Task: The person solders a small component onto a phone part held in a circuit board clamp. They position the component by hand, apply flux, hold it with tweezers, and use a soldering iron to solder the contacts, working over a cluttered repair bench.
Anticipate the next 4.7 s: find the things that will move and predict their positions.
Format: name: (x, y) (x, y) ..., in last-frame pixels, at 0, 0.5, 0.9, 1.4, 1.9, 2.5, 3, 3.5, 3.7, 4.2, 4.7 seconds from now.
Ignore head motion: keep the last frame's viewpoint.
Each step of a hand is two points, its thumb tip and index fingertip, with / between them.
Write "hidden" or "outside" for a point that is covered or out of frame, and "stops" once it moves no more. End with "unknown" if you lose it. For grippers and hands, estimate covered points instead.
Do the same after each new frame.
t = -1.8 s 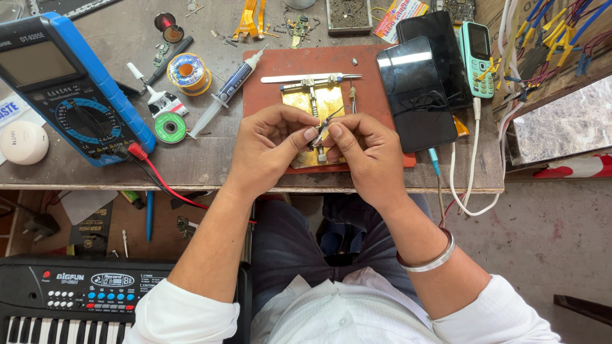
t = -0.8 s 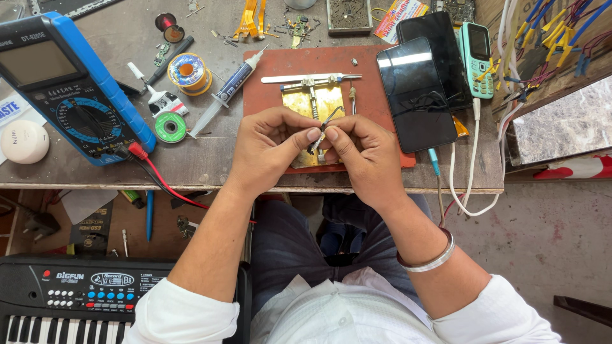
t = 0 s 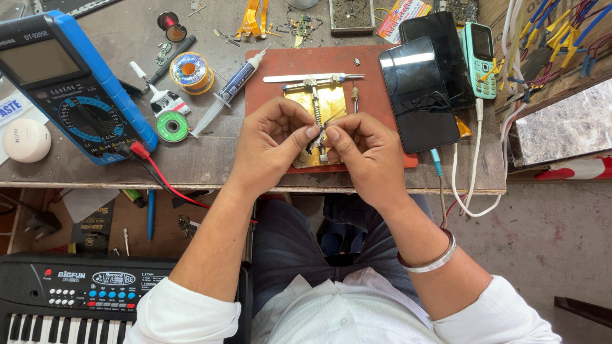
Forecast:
thin black phone flex cable: (323, 128) (332, 122) (322, 116) (327, 125) (333, 122) (336, 120) (348, 124) (348, 127) (347, 128) (347, 129) (350, 125)
left hand: (315, 131)/(309, 122) (323, 141)/(321, 127) (311, 129)/(314, 120) (312, 133)/(317, 121) (312, 137)/(322, 126) (320, 143)/(326, 131) (319, 138)/(320, 140) (316, 135)/(316, 126) (313, 134)/(312, 130) (310, 130)/(310, 129) (315, 135)/(319, 121)
right hand: (333, 131)/(329, 131) (337, 127)/(337, 132) (335, 128)/(329, 125) (326, 137)/(328, 128) (332, 131)/(333, 132) (335, 129)/(339, 131) (340, 129)/(342, 121) (339, 129)/(340, 126) (338, 131)/(338, 127) (339, 129)/(338, 127) (346, 125)/(342, 125)

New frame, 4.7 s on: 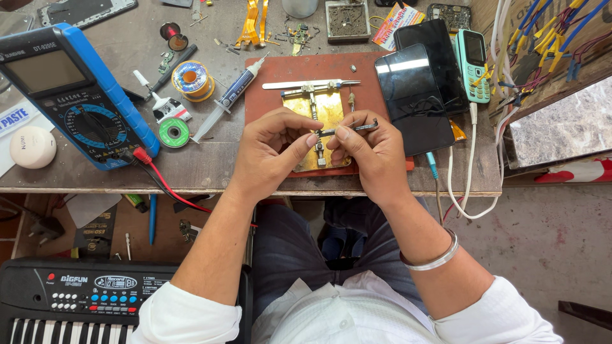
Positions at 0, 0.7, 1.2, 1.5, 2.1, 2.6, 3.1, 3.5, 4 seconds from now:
thin black phone flex cable: (348, 130) (348, 126) (347, 128) (344, 128) (340, 127) (345, 125) (340, 127) (332, 132) (338, 129)
left hand: (314, 140)/(317, 126) (316, 143)/(316, 137) (316, 145)/(313, 135) (315, 145)/(313, 142) (312, 148)/(309, 143) (315, 138)/(314, 131) (313, 136)/(310, 134) (311, 142)/(308, 139) (303, 135)/(299, 134)
right hand: (344, 130)/(340, 130) (334, 138)/(330, 136) (335, 140)/(328, 139) (332, 140)/(328, 139) (329, 140)/(325, 140) (332, 135)/(331, 134) (327, 138)/(326, 135) (320, 144)/(321, 139) (326, 140)/(325, 136)

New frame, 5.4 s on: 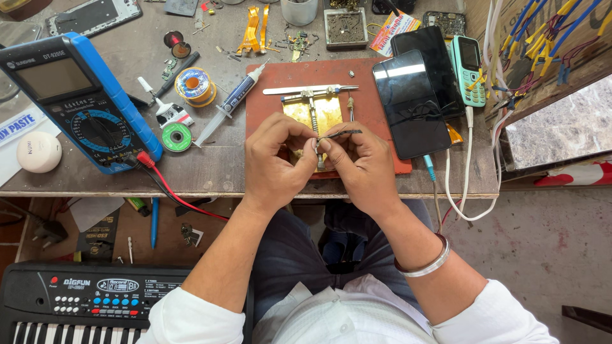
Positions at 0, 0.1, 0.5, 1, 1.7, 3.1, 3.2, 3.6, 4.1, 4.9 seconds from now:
thin black phone flex cable: (338, 134) (336, 136) (326, 144) (336, 136) (352, 126) (347, 128) stops
left hand: (312, 140)/(309, 139) (311, 142)/(308, 140) (305, 148)/(302, 145) (290, 142)/(286, 140) (308, 125)/(304, 130) (317, 144)/(315, 141) (315, 145)/(314, 141) (305, 146)/(302, 145) (316, 141)/(312, 135) (317, 139)/(311, 137)
right hand: (326, 144)/(325, 140) (323, 145)/(324, 141) (318, 151)/(319, 144) (325, 144)/(326, 138) (340, 137)/(334, 133) stops

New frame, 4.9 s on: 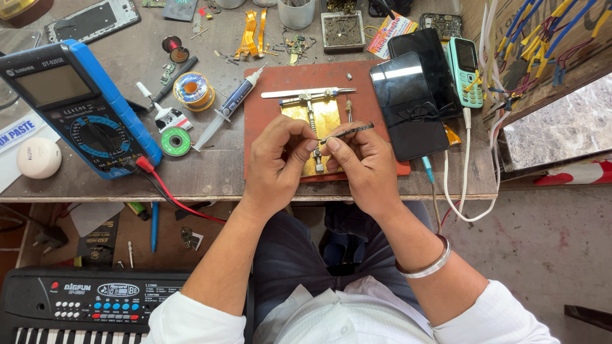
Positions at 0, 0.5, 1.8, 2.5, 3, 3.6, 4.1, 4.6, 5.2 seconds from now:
thin black phone flex cable: (346, 132) (348, 130) (332, 142) (325, 142) (321, 143) stops
right hand: (335, 141)/(330, 140) (336, 140)/(333, 141) (330, 151)/(336, 127) (326, 152)/(331, 145) (325, 154)/(329, 146) (327, 153)/(331, 147) (326, 153)/(330, 147) (324, 154)/(328, 148) (323, 155)/(325, 148)

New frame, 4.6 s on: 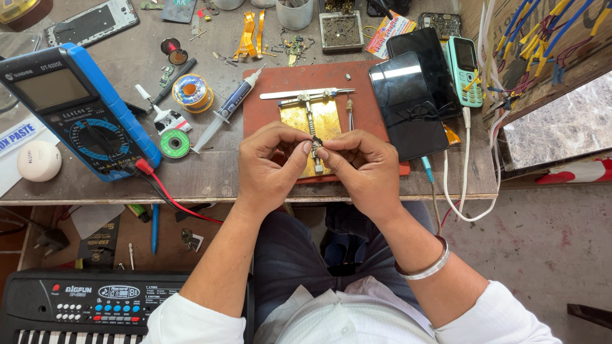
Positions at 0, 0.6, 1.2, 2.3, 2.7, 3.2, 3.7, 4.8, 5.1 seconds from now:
thin black phone flex cable: (318, 143) (317, 144) (315, 145) (315, 143) (314, 143) (313, 143) (313, 148) (318, 144) (320, 156)

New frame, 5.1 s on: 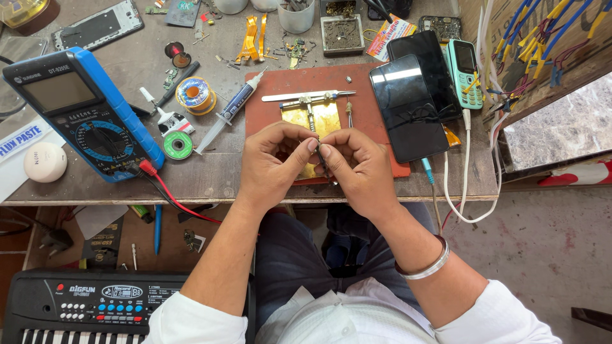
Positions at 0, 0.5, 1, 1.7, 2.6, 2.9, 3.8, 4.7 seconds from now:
thin black phone flex cable: (321, 158) (321, 160) (323, 142) (323, 145) (326, 150) (323, 151) (312, 163) (303, 177)
left hand: (315, 144)/(312, 141) (317, 150)/(317, 139) (316, 150)/(312, 142) (317, 154)/(313, 144) (319, 152)/(320, 146) (317, 151)/(314, 149) (308, 159)/(302, 155) (313, 160)/(297, 152)
right hand: (325, 149)/(320, 146) (330, 147)/(330, 148) (334, 144)/(331, 136) (334, 146)/(329, 145) (334, 147)/(333, 146) (331, 151)/(328, 148) (318, 157)/(317, 154) (323, 156)/(326, 152)

